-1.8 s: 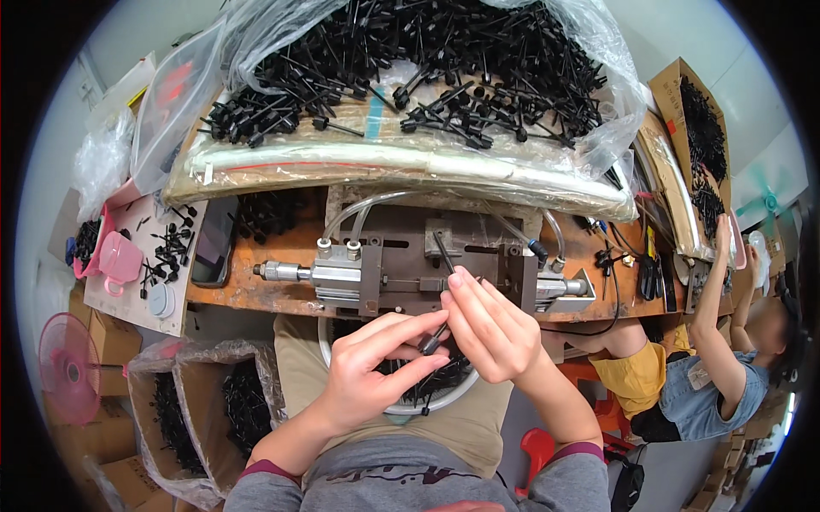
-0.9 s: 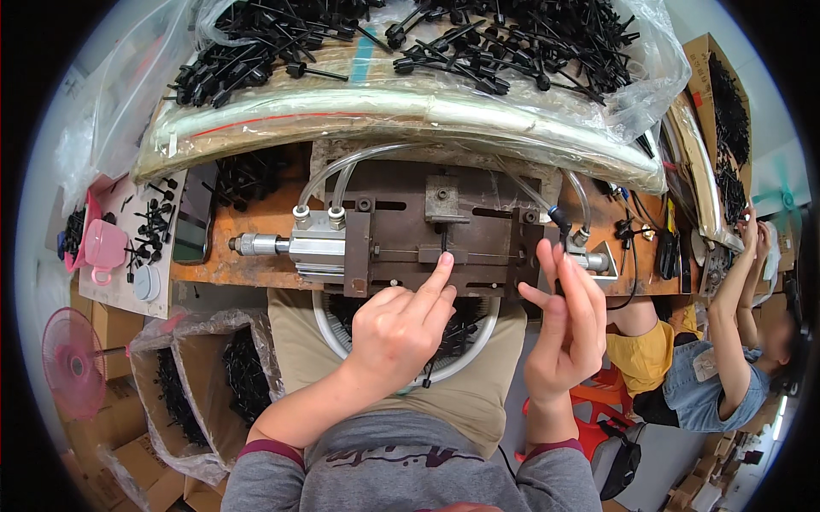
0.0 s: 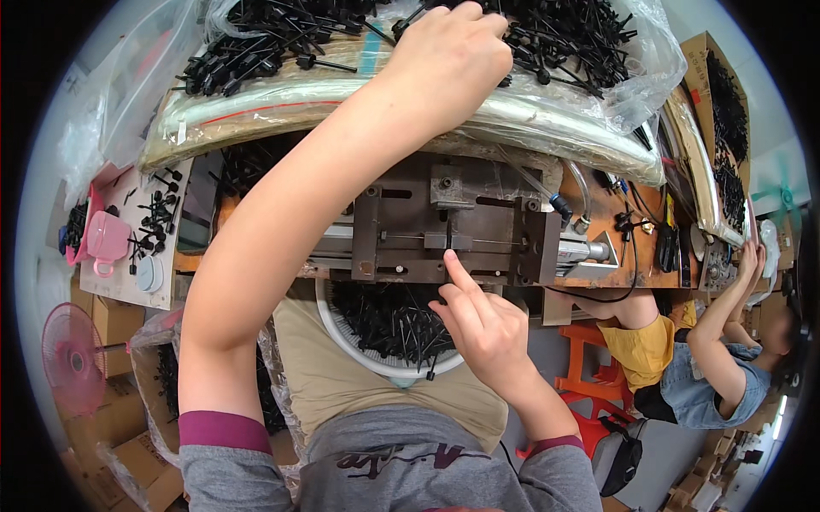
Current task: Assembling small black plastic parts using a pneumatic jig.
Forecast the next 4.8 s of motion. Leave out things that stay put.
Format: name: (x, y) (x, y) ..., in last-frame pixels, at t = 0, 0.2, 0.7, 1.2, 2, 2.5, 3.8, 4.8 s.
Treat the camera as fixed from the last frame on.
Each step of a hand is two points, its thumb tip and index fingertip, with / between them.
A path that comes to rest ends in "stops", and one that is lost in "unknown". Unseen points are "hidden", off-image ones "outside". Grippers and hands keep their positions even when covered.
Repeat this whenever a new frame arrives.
black plastic stem part: hidden hidden hidden hidden (575, 60) (578, 57) (556, 311) (449, 229)
left hand: (480, 73)/(479, 65) (468, 67)/(482, 64) outside (445, 311)/(451, 286) (443, 300)/(447, 283) (463, 356)/(472, 330) (444, 310)/(448, 286) (506, 66)/(502, 49)
right hand: (440, 305)/(451, 295) (441, 295)/(454, 286) (465, 265)/(483, 239) (449, 54)/(445, 48) (548, 55)/(543, 48) (545, 52)/(541, 50) (521, 283)/(542, 238) (449, 300)/(446, 282)

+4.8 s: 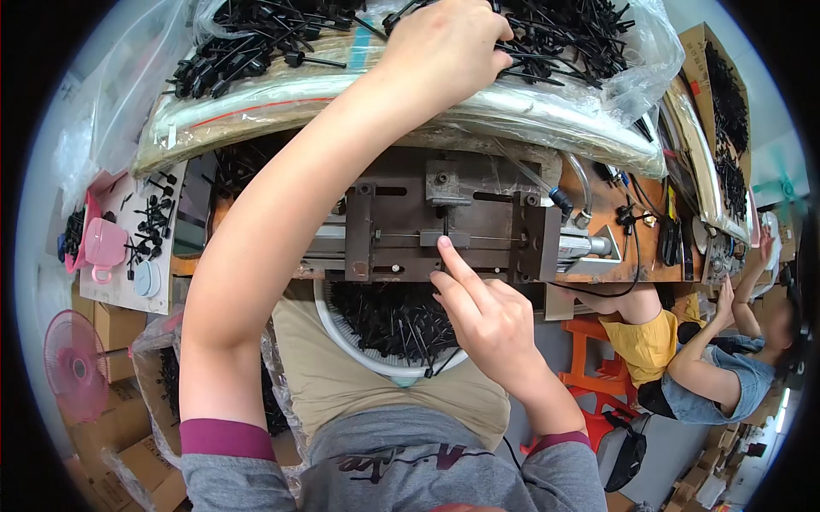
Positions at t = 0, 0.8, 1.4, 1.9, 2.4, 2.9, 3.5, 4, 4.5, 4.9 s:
black plastic stem part: hidden (436, 40) (447, 229) (448, 222) hidden hidden hidden hidden hidden hidden
bunch of black plastic stem parts: hidden hidden (488, 41) (593, 9) (551, 134) (497, 267) (582, 256) (537, 281) (561, 262) (538, 273)
black plastic stem part: hidden hidden hidden hidden hidden (433, 341) (446, 235) (447, 233) hidden hidden
left hand: (501, 56)/(495, 40) (442, 101)/(441, 60) (441, 307)/(444, 287) (442, 299)/(443, 282) (444, 327)/(415, 221) (416, 364)/(423, 331) (442, 308)/(449, 285) (461, 314)/(464, 273) (443, 315)/(445, 292) (443, 304)/(446, 280)
right hand: (447, 299)/(444, 281) (536, 87)/(539, 59) (501, 46)/(474, 27) (593, 10)/(582, 4) (575, 139)/(553, 119) (511, 271)/(499, 256) (587, 272)/(589, 253) (556, 292)/(548, 269) (568, 275)/(572, 255) (531, 300)/(541, 283)

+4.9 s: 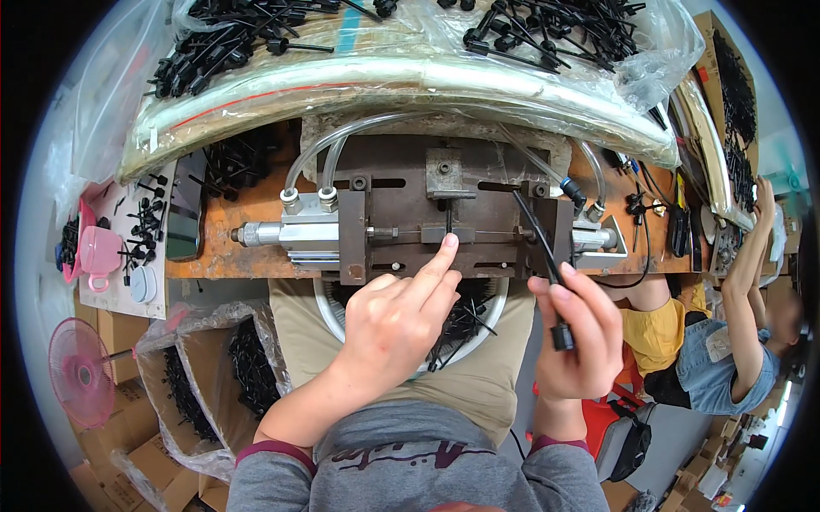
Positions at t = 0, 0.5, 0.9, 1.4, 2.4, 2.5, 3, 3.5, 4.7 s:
bunch of black plastic stem parts: (548, 271) (523, 269) (553, 286) (504, 299) hidden hidden hidden hidden hidden
black plastic stem part: hidden (455, 265) (449, 225) (449, 256) hidden hidden hidden hidden hidden
black plastic stem part: hidden hidden hidden hidden (483, 261) (459, 256) (450, 224) (452, 218) hidden
bunch of black plastic stem parts: hidden hidden hidden hidden hidden hidden (503, 44) (549, 1) (533, 244)
left hand: (446, 302)/(448, 278) (444, 325)/(448, 301) (447, 300)/(450, 278) (460, 340)/(467, 307) (481, 343)/(494, 312) (464, 331)/(478, 298) (441, 303)/(447, 280) (443, 301)/(447, 280) (454, 370)/(462, 349)
right hand: (540, 300)/(552, 284) (512, 291)/(534, 268) (525, 312)/(574, 296) (480, 333)/(496, 317) (514, 384)/(517, 255) (486, 337)/(495, 225) (541, 30)/(475, 10) (532, 6)/outside (526, 238)/(524, 221)

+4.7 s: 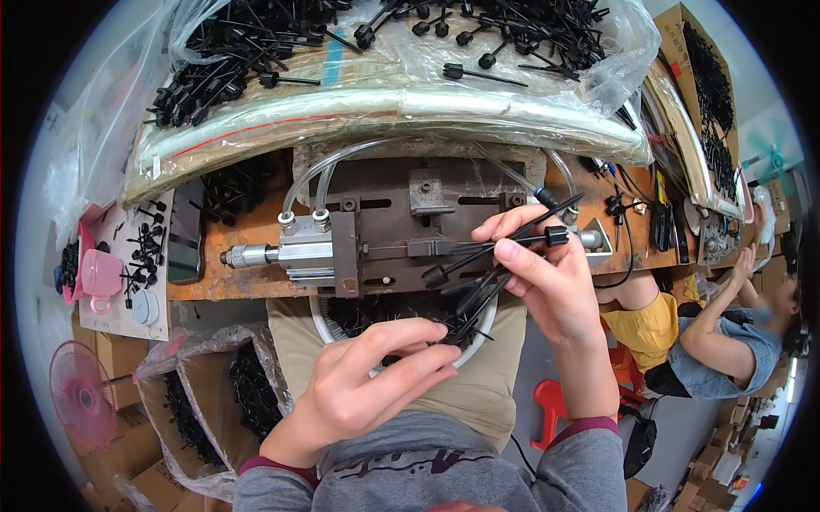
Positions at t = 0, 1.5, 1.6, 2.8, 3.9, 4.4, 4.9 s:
bunch of black plastic stem parts: (510, 250) (550, 273) (548, 274) (519, 324) (512, 331) (504, 297) (471, 293)
black plastic stem part: hidden hidden hidden hidden (434, 242) (433, 263) hidden
left hand: (446, 371)/(451, 349) (430, 334)/(434, 307) (430, 327)/(435, 301) (435, 315)/(436, 291) (430, 315)/(437, 291) (477, 372)/(483, 351) (452, 358)/(470, 333)
right hand: (502, 245)/(500, 230) (536, 271)/(529, 255) (535, 271)/(529, 256) (511, 294)/(506, 300) (525, 309)/(507, 292) (515, 308)/(509, 264) (488, 316)/(477, 269)

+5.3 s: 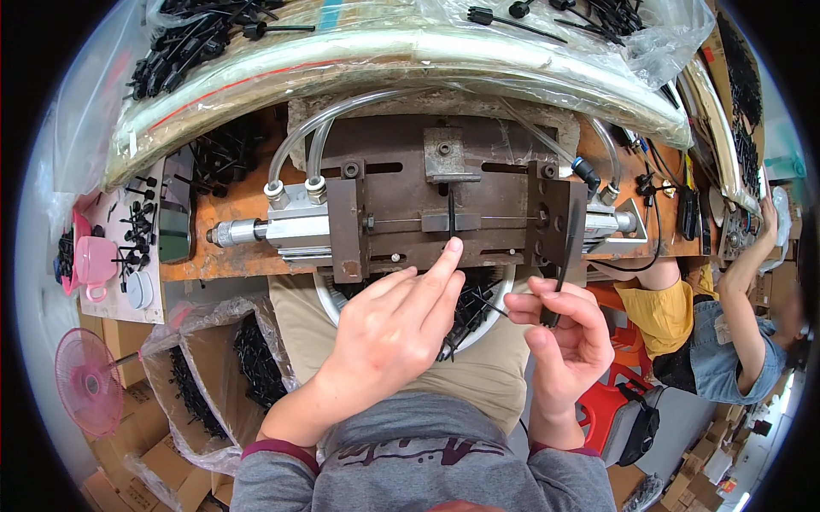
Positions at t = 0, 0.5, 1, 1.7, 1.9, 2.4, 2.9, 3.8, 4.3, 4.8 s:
bunch of black plastic stem parts: (559, 275) (515, 288) (451, 213) hidden hidden hidden hidden hidden hidden hidden
bunch of black plastic stem parts: hidden hidden hidden outside outside outside (464, 228) (519, 276) (559, 285) (549, 304)
black plastic stem part: hidden hidden hidden hidden hidden hidden (439, 311) (452, 225) hidden hidden
left hand: (438, 303)/(452, 276) (445, 294)/(450, 271) (419, 373)/(424, 353) (441, 389)/(445, 362) (445, 394)/(451, 370) (436, 390)/(436, 367) (436, 343)/(435, 302) (480, 330)/(475, 296) (453, 310)/(457, 281) (464, 309)/(465, 273)
right hand: (527, 327)/(544, 294) (491, 340)/(506, 314) (466, 298)/(460, 271) (587, 6)/outside outside (507, 5)/outside (478, 279)/(464, 246) (508, 300)/(513, 277) (540, 278)/(565, 280) (528, 299)/(545, 291)

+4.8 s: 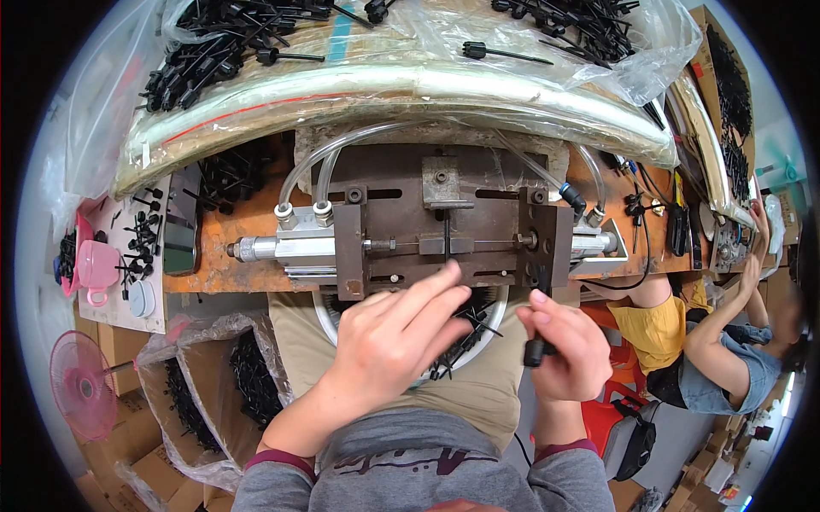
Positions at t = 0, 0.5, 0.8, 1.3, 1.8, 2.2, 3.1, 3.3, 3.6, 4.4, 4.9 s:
bunch of black plastic stem parts: (538, 320) (528, 284) (558, 280) (488, 304) (446, 233) (463, 230) hidden hidden hidden hidden hidden
black plastic stem part: hidden (444, 245) (447, 234) (446, 286) hidden hidden hidden hidden hidden hidden hidden
left hand: (458, 327)/(460, 292) (441, 325)/(447, 301) (441, 311)/(448, 287) (438, 366)/(442, 339) (288, 499)/(294, 465) outside outside (366, 405)/(348, 401) (401, 368)/(411, 345) (406, 319)/(423, 283) (382, 338)/(373, 289)
right hand: (519, 317)/(534, 309) (512, 308)/(526, 292) (540, 325)/(575, 274) (472, 325)/(486, 301) (455, 308)/(453, 290) (460, 303)/(463, 285) (416, 374)/(418, 358) (487, 350)/(488, 340) (492, 347)/(490, 338) (440, 331)/(443, 298) (450, 333)/(455, 283)

